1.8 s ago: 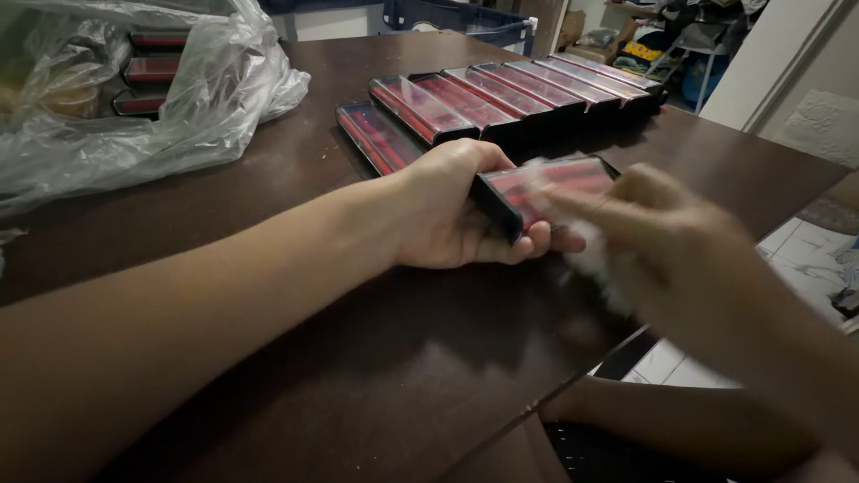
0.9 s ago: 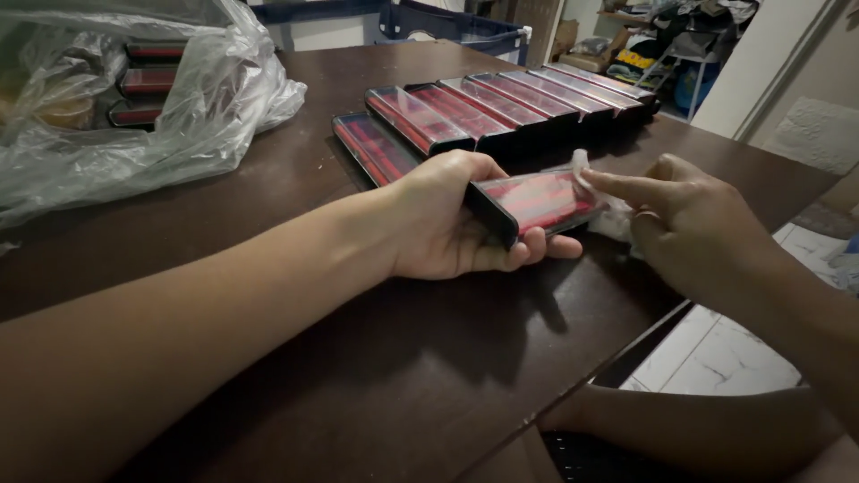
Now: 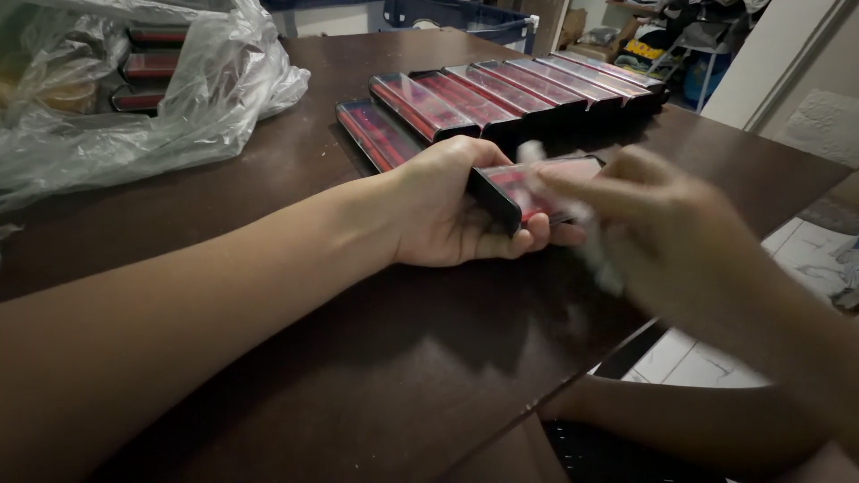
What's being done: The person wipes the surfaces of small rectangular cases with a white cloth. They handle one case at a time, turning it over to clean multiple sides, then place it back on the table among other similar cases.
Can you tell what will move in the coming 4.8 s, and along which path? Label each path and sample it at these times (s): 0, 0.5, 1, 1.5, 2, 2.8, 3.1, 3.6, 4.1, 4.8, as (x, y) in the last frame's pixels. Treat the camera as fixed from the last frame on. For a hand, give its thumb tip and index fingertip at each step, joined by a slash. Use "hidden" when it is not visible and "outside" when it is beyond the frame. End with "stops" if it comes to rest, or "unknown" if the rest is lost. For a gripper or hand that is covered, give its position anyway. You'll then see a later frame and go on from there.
crumpled white cloth: (580, 221) (591, 222) (620, 197) (599, 196) (575, 250) (573, 241) (610, 197) (565, 226) (585, 215) (554, 216)
left hand: (509, 167)/(555, 203) (509, 163)/(552, 203) (505, 167)/(551, 210) (508, 173)/(560, 211) (505, 161)/(538, 197) (505, 162)/(547, 203) (506, 164)/(557, 206) (503, 153)/(544, 201) (528, 118)/(561, 188) (527, 139)/(560, 189)
right hand: (601, 225)/(548, 186) (602, 226)/(555, 186) (648, 201)/(595, 155) (618, 210)/(571, 163) (601, 250)/(539, 212) (580, 254)/(541, 223) (607, 200)/(579, 160) (595, 236)/(531, 197) (602, 212)/(558, 171) (579, 246)/(529, 208)

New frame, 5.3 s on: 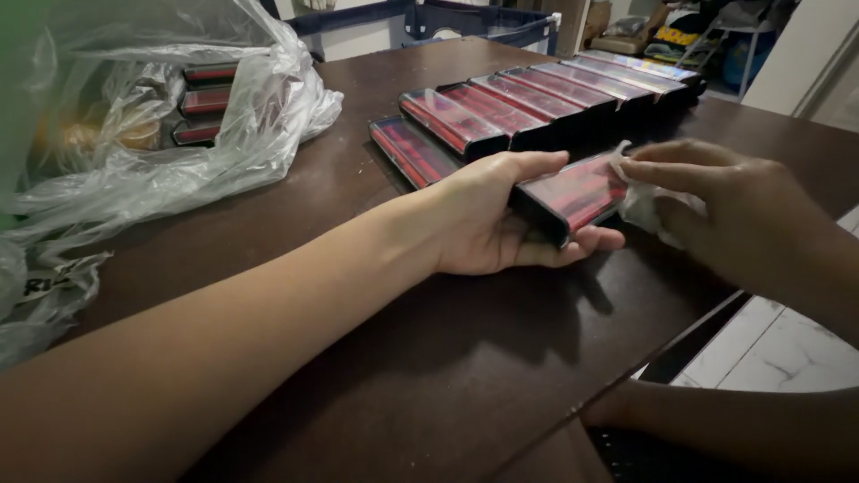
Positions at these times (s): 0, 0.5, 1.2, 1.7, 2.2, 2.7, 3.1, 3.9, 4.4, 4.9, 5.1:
black case with clear lid and red lining: (572, 195) (576, 181) (611, 130) (601, 165) (551, 151) (534, 162) (548, 169) (550, 172) (562, 181) stops
crumpled white cloth: (642, 201) (627, 213) (724, 57) (745, 113) (715, 124) (589, 145) (601, 148) (640, 157) (638, 151) (684, 123) (686, 129)
left hand: (551, 151)/(586, 202) (556, 147)/(601, 193) (547, 128)/(604, 120) (603, 189)/(603, 139) (550, 106)/(600, 146) (528, 125)/(594, 154) (544, 147)/(596, 175) (542, 148)/(594, 174) (551, 149)/(604, 173) (550, 141)/(611, 181) (548, 142)/(613, 180)
right hand: (634, 209)/(610, 159) (639, 224)/(606, 186) (761, 60)/(709, 51) (710, 105)/(697, 105) (726, 92)/(703, 90) (613, 177)/(593, 141) (622, 150)/(615, 142) (666, 158)/(615, 137) (653, 137)/(615, 133) (719, 125)/(684, 105) (679, 131)/(651, 105)

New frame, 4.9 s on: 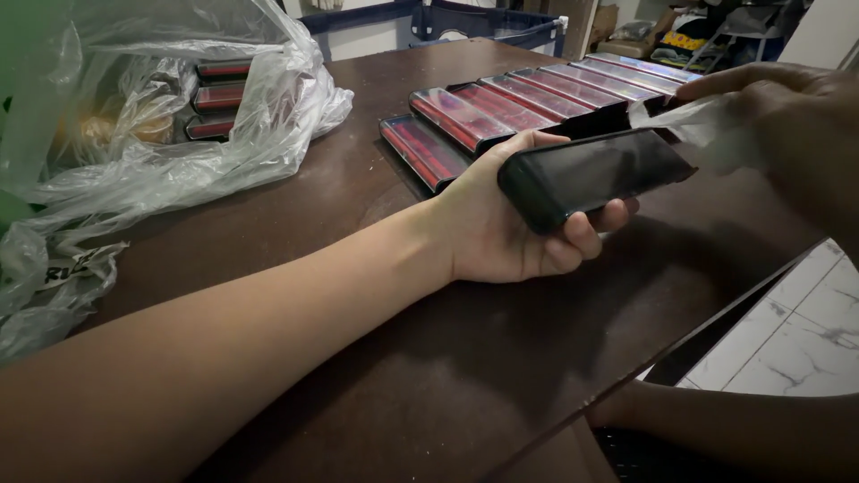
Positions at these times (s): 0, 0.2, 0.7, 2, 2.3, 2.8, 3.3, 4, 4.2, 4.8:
black case with clear lid and red lining: (591, 174) (590, 176) (574, 170) (552, 163) (457, 65) (415, 120) (430, 131) stops
black case with clear lid and red lining: (211, 129) (211, 129) (211, 129) (211, 129) (211, 129) (211, 129) (211, 129) (210, 125) (204, 100) (638, 166)
crumpled white cloth: (698, 127) (702, 132) (642, 124) (545, 210) (586, 137) (552, 188) (527, 171) (496, 172) (511, 153) (627, 169)
left hand: (565, 142)/(626, 183) (563, 142)/(628, 182) (564, 145)/(621, 176) (540, 133)/(586, 175) outside/(454, 57) (447, 131)/(418, 145) (345, 103)/(343, 98) (221, 147)/(188, 123) (204, 123)/(151, 82) (592, 208)/(588, 184)
right hand: (734, 130)/(699, 109) (696, 134)/(667, 108) (660, 131)/(657, 134) (584, 243)/(560, 221) (646, 137)/(630, 131) (565, 164)/(541, 154) (548, 138)/(531, 132) (513, 145)/(491, 143) (548, 129)/(529, 125) (684, 141)/(648, 106)

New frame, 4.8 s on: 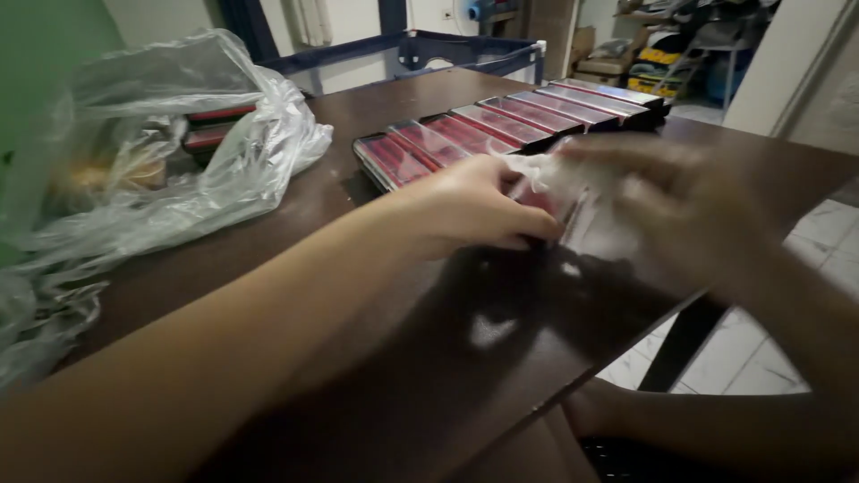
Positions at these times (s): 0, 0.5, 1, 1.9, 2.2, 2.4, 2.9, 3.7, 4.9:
black case with clear lid and red lining: (550, 204) (575, 194) (578, 218) (596, 219) (594, 216) (596, 216) (592, 218) (591, 217) (605, 202)
crumpled white cloth: (584, 195) (598, 189) (569, 208) (635, 181) (648, 185) (607, 183) (565, 195) (657, 175) (584, 221)
left hand: (557, 231)/(557, 207) (564, 242)/(553, 181) (576, 260)/(568, 207) (562, 262)/(558, 194) (559, 263)/(562, 193) (561, 260)/(558, 193) (564, 261)/(563, 202) (559, 263)/(552, 190) (568, 262)/(574, 190)
right hand: (630, 167)/(594, 138) (617, 199)/(619, 190) (600, 222)/(592, 195) (648, 196)/(652, 186) (679, 214)/(658, 204) (644, 212)/(606, 203) (606, 237)/(570, 213) (671, 210)/(647, 182) (634, 285)/(591, 238)

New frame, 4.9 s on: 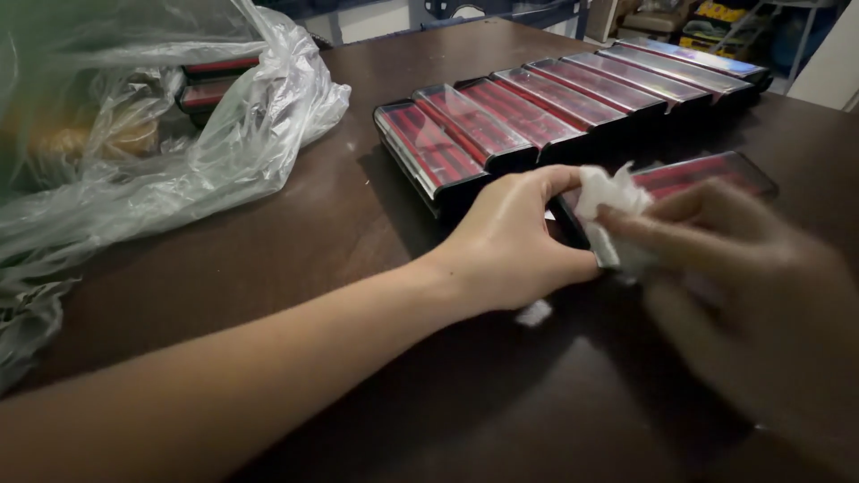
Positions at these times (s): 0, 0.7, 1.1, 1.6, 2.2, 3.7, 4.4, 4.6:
black case with clear lid and red lining: (664, 199) (601, 92) (495, 197) (465, 246) (479, 250) (477, 249) (469, 259) (473, 250)
crumpled white cloth: (615, 212) (647, 70) (514, 160) (498, 145) (511, 163) (469, 241) (445, 260) (501, 230)
left hand: (598, 262)/(608, 176) (564, 83)/(552, 46) (487, 66)/(537, 121) (489, 111)/(540, 165) (489, 134)/(536, 171) (492, 126)/(533, 153) (499, 130)/(543, 166) (499, 129)/(549, 169)
right hand: (667, 288)/(622, 232) (679, 84)/(669, 79) (534, 200)/(518, 176) (512, 180)/(519, 164) (523, 184)/(519, 170) (509, 260)/(504, 233) (496, 276)/(492, 258) (533, 238)/(522, 227)

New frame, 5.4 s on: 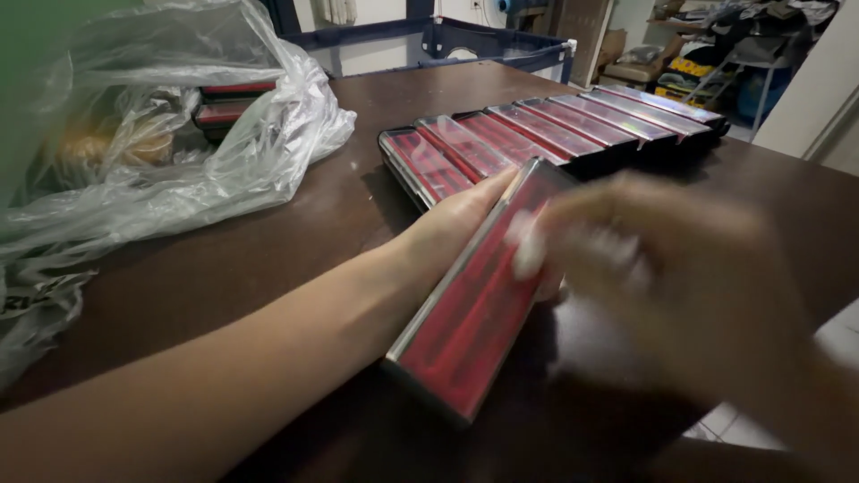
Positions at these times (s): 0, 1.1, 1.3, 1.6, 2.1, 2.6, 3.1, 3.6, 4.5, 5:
black case with clear lid and red lining: (483, 288) (489, 286) (486, 292) (500, 290) (487, 295) (482, 300) (492, 287) (500, 275) (493, 264) (505, 297)
crumpled white cloth: (530, 244) (489, 323) (534, 207) (515, 304) (541, 217) (485, 257) (470, 308) (616, 197) (613, 220) (644, 167)
left hand: (522, 163)/(557, 207) (512, 168)/(549, 196) (518, 166)/(575, 212) (525, 166)/(562, 201) (510, 179)/(557, 223) (517, 169)/(561, 203) (516, 172)/(548, 204) (508, 157)/(569, 218) (494, 143)/(532, 220) (528, 196)/(576, 255)
right hand: (540, 250)/(527, 226) (539, 355)/(516, 326) (556, 219)/(548, 188) (528, 304)/(509, 286) (564, 225)/(550, 206) (523, 261)/(505, 252) (520, 339)/(499, 307) (641, 188)/(635, 181) (658, 220)/(632, 197) (671, 163)/(657, 152)

